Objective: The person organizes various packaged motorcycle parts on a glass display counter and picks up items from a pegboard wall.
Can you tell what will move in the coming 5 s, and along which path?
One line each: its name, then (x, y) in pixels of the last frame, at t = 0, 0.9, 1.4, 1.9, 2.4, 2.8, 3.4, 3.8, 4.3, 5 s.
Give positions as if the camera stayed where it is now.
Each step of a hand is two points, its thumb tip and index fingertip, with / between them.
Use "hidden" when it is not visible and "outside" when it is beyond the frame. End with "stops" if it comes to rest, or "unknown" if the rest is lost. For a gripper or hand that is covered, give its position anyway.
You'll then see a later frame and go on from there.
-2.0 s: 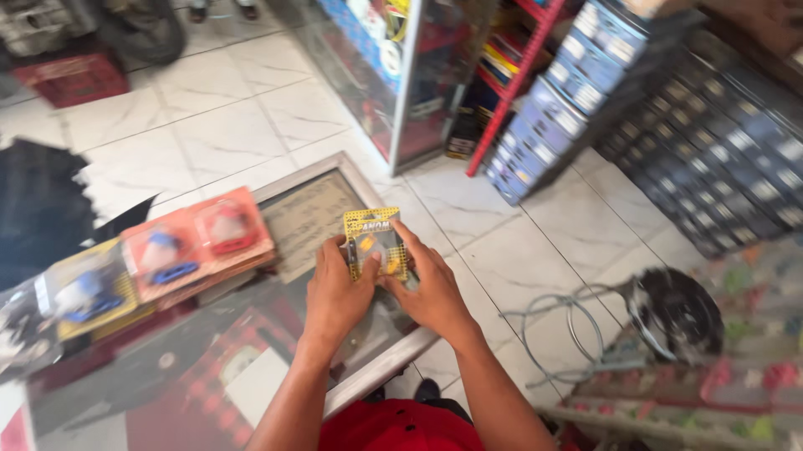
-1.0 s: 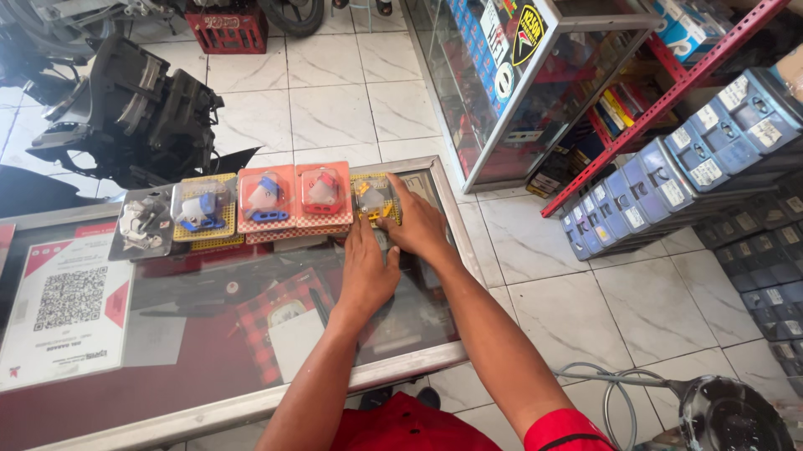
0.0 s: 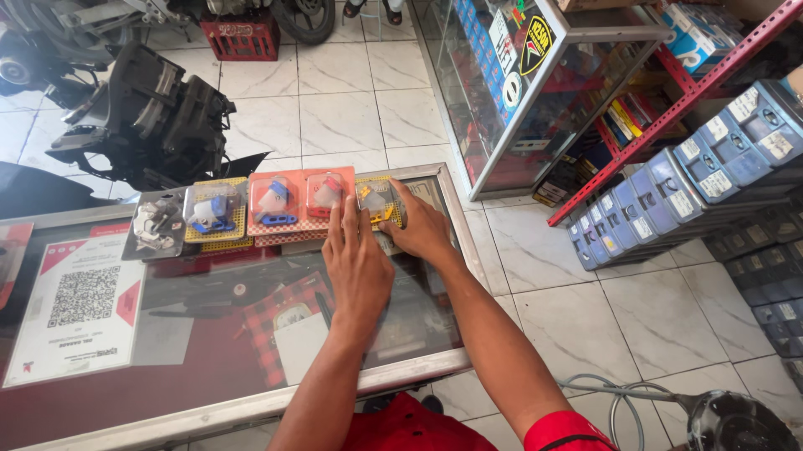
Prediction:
yellow blister pack with gold part: (378, 203) (371, 187) stops
left hand: (371, 245)/(361, 208) (485, 293)/(494, 257) (633, 410)/(662, 385) outside outside outside unknown
right hand: (380, 228)/(393, 175) (486, 290)/(503, 257) (654, 426)/(691, 413) outside outside outside unknown

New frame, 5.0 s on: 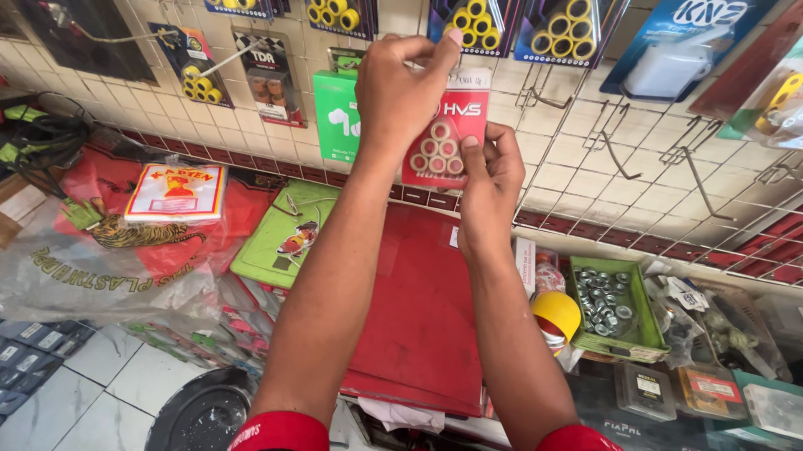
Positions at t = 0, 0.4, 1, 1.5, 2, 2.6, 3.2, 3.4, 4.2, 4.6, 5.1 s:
red HVS roller pack: (447, 129) (449, 107) (444, 97) (440, 124) (389, 238) (364, 375) outside outside outside outside outside
left hand: (459, 35)/(441, 58) (450, 17)/(425, 35) (451, 27)/(438, 25) (457, 117)/(441, 83) (401, 254)/(395, 244) (395, 408)/(377, 391) outside outside outside outside unknown
right hand: (469, 131)/(466, 125) (475, 117)/(474, 107) (475, 105)/(473, 95) (473, 141)/(471, 130) (413, 263)/(413, 238) (404, 394)/(385, 364) outside outside outside outside unknown

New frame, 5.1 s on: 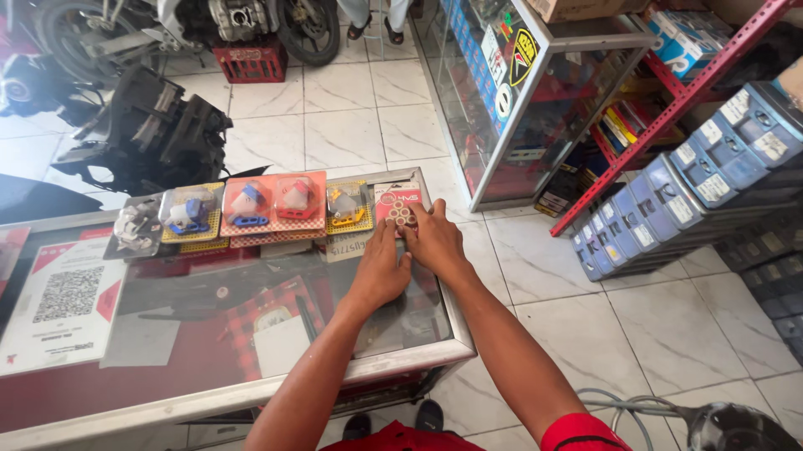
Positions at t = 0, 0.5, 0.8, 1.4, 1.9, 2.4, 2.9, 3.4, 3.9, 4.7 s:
red HVS roller pack: (399, 208) (399, 198) (396, 197) (425, 213) stops
left hand: (407, 257)/(390, 222) (402, 254)/(404, 218) (401, 255)/(411, 221) (411, 264)/(410, 230) (522, 352)/(539, 318) outside outside outside outside unknown
right hand: (401, 231)/(411, 208) (405, 220)/(410, 195) (407, 222)/(408, 193) (427, 241)/(430, 217) (532, 357)/(543, 328) outside outside outside unknown

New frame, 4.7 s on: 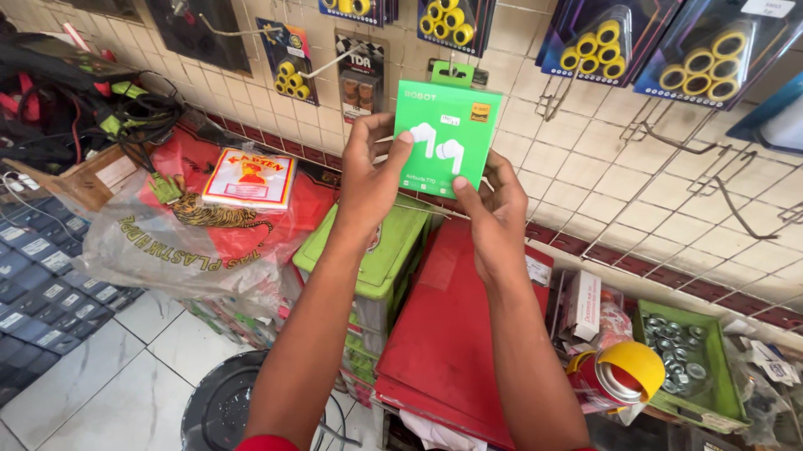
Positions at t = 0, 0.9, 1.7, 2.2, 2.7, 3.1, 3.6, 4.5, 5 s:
green earbuds box: (444, 140) (399, 251) outside outside hidden hidden hidden hidden hidden
left hand: (408, 135)/(397, 119) (400, 272)/(377, 246) outside outside unknown
right hand: (455, 179)/(468, 145) (437, 278)/(437, 249) outside outside unknown

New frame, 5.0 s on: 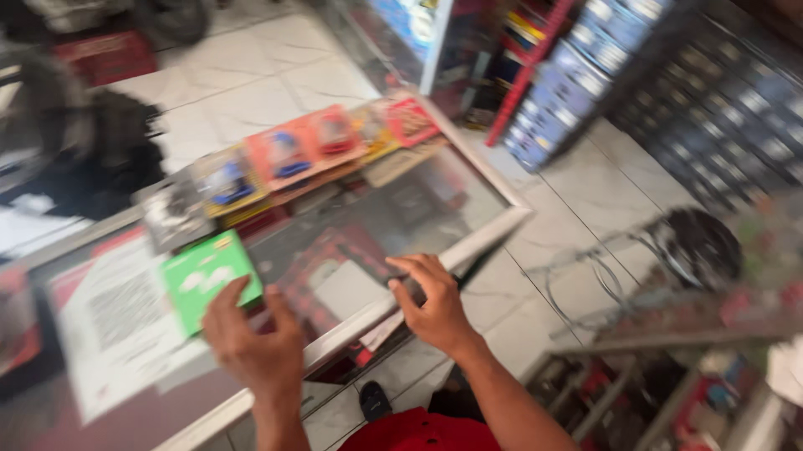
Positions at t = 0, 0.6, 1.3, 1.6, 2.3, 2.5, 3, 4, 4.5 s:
left hand: (273, 289)/(248, 276) (624, 264)/(641, 231) outside outside outside outside outside outside outside
right hand: (393, 282)/(390, 261) (651, 268)/(666, 246) outside outside outside outside outside outside outside

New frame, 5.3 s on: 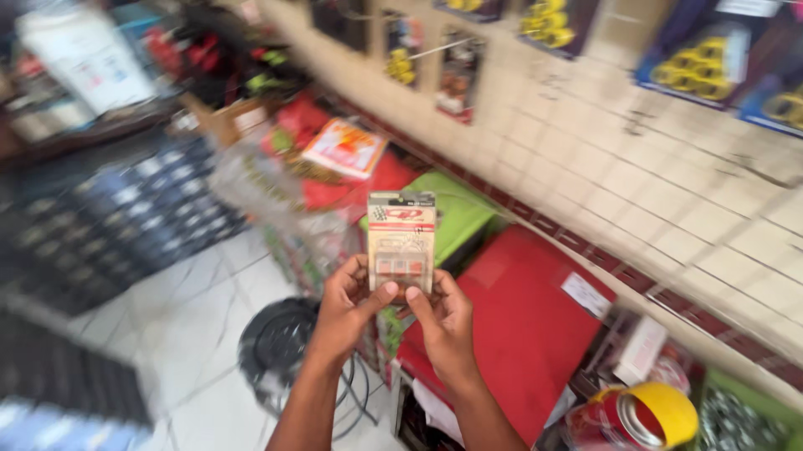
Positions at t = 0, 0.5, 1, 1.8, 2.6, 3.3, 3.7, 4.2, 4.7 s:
beige blister pack of orange rollers: (401, 243) (298, 450) outside hidden hidden hidden hidden hidden hidden
left hand: (393, 285)/(389, 269) outside outside unknown
right hand: (411, 289)/(410, 275) outside outside unknown

